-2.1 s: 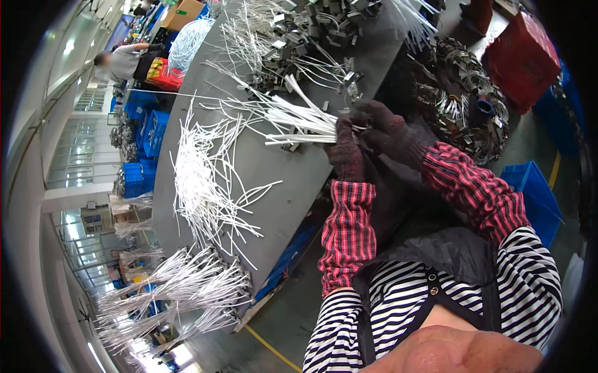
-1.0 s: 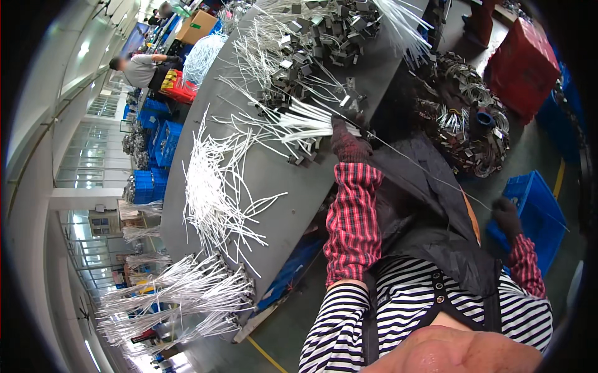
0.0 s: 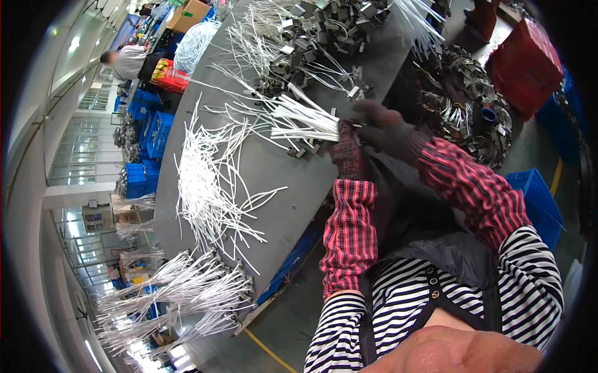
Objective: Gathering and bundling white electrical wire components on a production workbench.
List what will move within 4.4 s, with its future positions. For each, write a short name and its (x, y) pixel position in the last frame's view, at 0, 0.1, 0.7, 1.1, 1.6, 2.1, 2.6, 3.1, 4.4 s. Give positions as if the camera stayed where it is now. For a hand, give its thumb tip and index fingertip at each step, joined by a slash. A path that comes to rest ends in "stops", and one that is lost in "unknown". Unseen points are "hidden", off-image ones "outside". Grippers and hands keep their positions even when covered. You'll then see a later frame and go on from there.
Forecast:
bundle of white sleeves: (310, 121) (283, 113) (317, 123) (300, 126) (312, 124) (255, 128) (323, 123) (322, 111) (329, 128)
white wire with metal clip: hidden hidden (367, 138) (431, 161) (386, 140) (287, 106) hidden hidden hidden
white wire with metal clip: hidden hidden hidden hidden hidden hidden (333, 97) (411, 148) (383, 139)
left hand: (351, 130)/(347, 125) (312, 124)/(317, 128) (348, 114)/(359, 112) (327, 113)/(337, 111) (343, 118)/(359, 118) (286, 125)/(288, 129) (357, 121)/(364, 120) (346, 99)/(358, 99) (372, 129)/(381, 127)
right hand: (361, 135)/(355, 108) (347, 114)/(333, 91) (420, 205)/(420, 195) (511, 211)/(510, 209) (473, 184)/(473, 174) (358, 132)/(345, 109) (385, 171)/(378, 164) (484, 204)/(482, 196) (452, 176)/(450, 174)

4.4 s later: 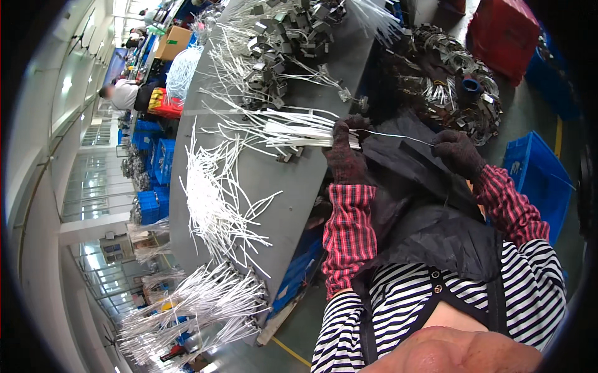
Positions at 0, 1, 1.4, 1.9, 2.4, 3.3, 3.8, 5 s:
bundle of white sleeves: (304, 131) (300, 150) (311, 154) (247, 157) (240, 178) (301, 132) (299, 108) (309, 124)
white wire with metal clip: (360, 131) (319, 135) (297, 131) hidden hidden hidden hidden hidden
white wire with metal clip: hidden (311, 108) (311, 108) (268, 106) hidden hidden hidden hidden
white wire with metal clip: hidden hidden hidden hidden (313, 81) (295, 76) (347, 120) (383, 131)
left hand: (343, 123)/(354, 119) (335, 134)/(351, 131) (347, 143)/(348, 143) (274, 154)/(281, 157) (259, 165)/(262, 157) (339, 131)/(337, 131) (324, 98)/(332, 101) (337, 114)/(351, 111)
right hand: (438, 154)/(436, 152) (403, 157)/(391, 128) (362, 159)/(353, 121) (327, 135)/(321, 116) (358, 121)/(353, 96) (341, 120)/(333, 109) (403, 176)/(401, 170) (462, 153)/(461, 144)

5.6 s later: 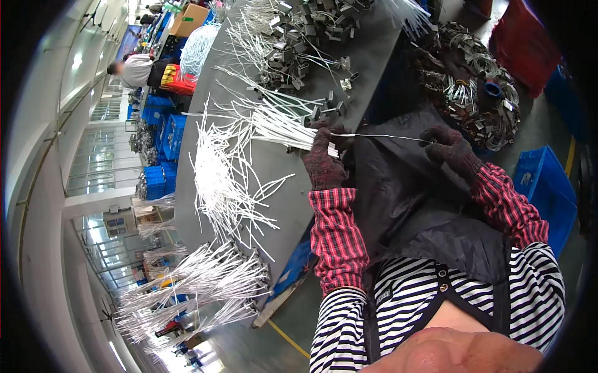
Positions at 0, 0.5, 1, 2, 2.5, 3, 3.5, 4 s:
bundle of white sleeves: (288, 131) (308, 139) (266, 156) (324, 100) (307, 108) (322, 114) (236, 158) (310, 111)
white wire with metal clip: (336, 134) (297, 133) (290, 109) hidden hidden hidden hidden hidden
white wire with metal clip: hidden hidden (322, 60) (427, 137) (435, 142) (291, 105) hidden hidden
white wire with metal clip: hidden hidden hidden hidden hidden hidden (317, 64) (315, 77)
left hand: (320, 130)/(328, 122) (344, 131)/(354, 126) (290, 144)/(301, 139) (346, 89)/(358, 89) (336, 98)/(344, 95) (363, 115)/(361, 112) (266, 151)/(270, 153) (343, 111)/(349, 111)
right hand: (429, 150)/(422, 142) (397, 149)/(390, 125) (357, 109)/(340, 93) (511, 196)/(509, 189) (523, 196)/(522, 192) (377, 121)/(370, 91) (351, 96)/(345, 83) (371, 123)/(363, 113)

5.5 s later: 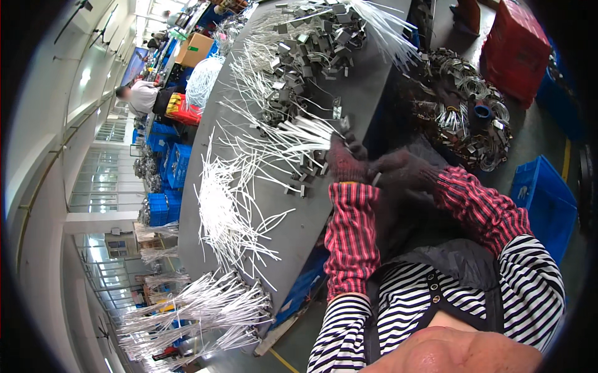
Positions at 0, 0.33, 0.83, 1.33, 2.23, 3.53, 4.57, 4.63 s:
bundle of white sleeves: (313, 133) (306, 131) (293, 146) (254, 172) (267, 166) (309, 144) (304, 149) (306, 151)
white wire with metal clip: (336, 131) (404, 155) (420, 166) (362, 159) (389, 163) hidden hidden hidden
white wire with metal clip: hidden hidden hidden hidden hidden (363, 155) (361, 151) (336, 145)
left hand: (334, 129)/(343, 129) (333, 121)/(343, 120) (315, 132)/(328, 128) (275, 156)/(283, 150) (288, 151)/(296, 144) (333, 131)/(343, 133) (327, 142)/(341, 139) (332, 142)/(347, 140)
right hand: (380, 180)/(374, 176) (486, 194)/(485, 190) (512, 214)/(511, 210) (453, 159)/(451, 152) (484, 175)/(480, 168) (429, 217)/(427, 205) (450, 170)/(444, 151) (420, 163)/(413, 143)

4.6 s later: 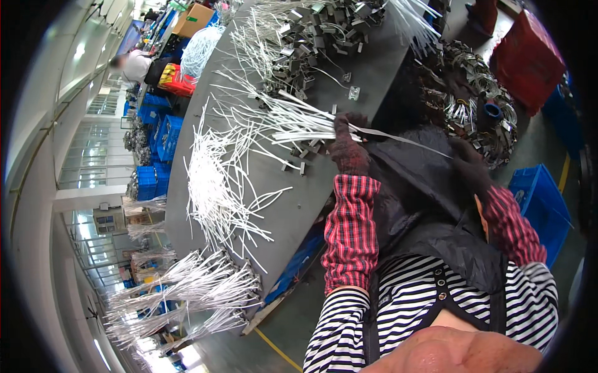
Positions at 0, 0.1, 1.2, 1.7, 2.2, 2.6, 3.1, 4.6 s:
bundle of white sleeves: (308, 123) (310, 126) (320, 122) (289, 125) (301, 127) (285, 119) (290, 117) (313, 124)
white wire with metal clip: (369, 131) (343, 123) hidden hidden hidden hidden hidden hidden
white wire with metal clip: hidden hidden (368, 134) (432, 164) (393, 145) (276, 108) hidden hidden
white wire with metal clip: hidden hidden hidden hidden hidden (320, 59) (341, 69) (389, 149)
left hand: (335, 118)/(349, 117) (340, 119)/(356, 118) (348, 114)/(359, 118) (315, 109)/(327, 108) (331, 116)/(344, 115) (311, 125)/(314, 125) (331, 117)/(340, 118) (345, 116)/(357, 111)
right hand: (457, 163)/(453, 143) (429, 152)/(423, 130) (438, 205)/(433, 187) (518, 210)/(518, 203) (480, 176)/(479, 162) (327, 121)/(319, 101) (371, 131)/(365, 126) (466, 169)/(464, 155)

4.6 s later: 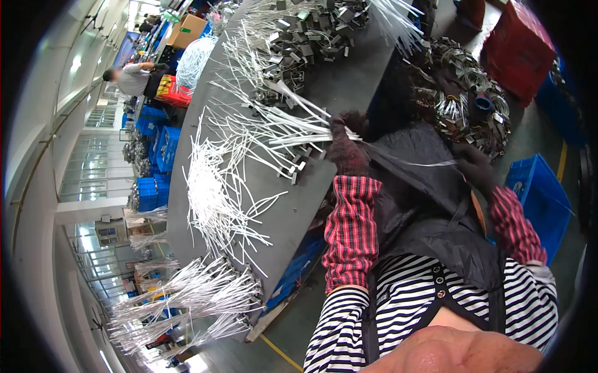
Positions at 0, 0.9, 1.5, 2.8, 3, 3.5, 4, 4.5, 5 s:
bundle of white sleeves: (304, 129) (228, 173) (261, 147) (296, 126) (295, 129) (274, 138) (260, 150) (262, 155) (338, 146)
white wire with metal clip: (378, 149) (330, 162) (265, 135) hidden hidden hidden hidden hidden hidden
white wire with metal clip: hidden hidden hidden (389, 150) (422, 154) (417, 156) (401, 151) (404, 154) (288, 116)
left hand: (334, 120)/(347, 114) (236, 152)/(243, 143) (290, 139)/(299, 140) (324, 112)/(334, 112) (318, 116)/(328, 110) (299, 121)/(308, 117) (283, 137)/(294, 131) (282, 137)/(297, 129) (385, 143)/(379, 142)
right hand: (459, 164)/(456, 150) (420, 179)/(417, 179) (335, 158)/(330, 138) (467, 189)/(467, 181) (507, 199)/(506, 192) (509, 199)/(508, 195) (499, 181)/(498, 174) (501, 189)/(500, 183) (392, 155)/(388, 122)

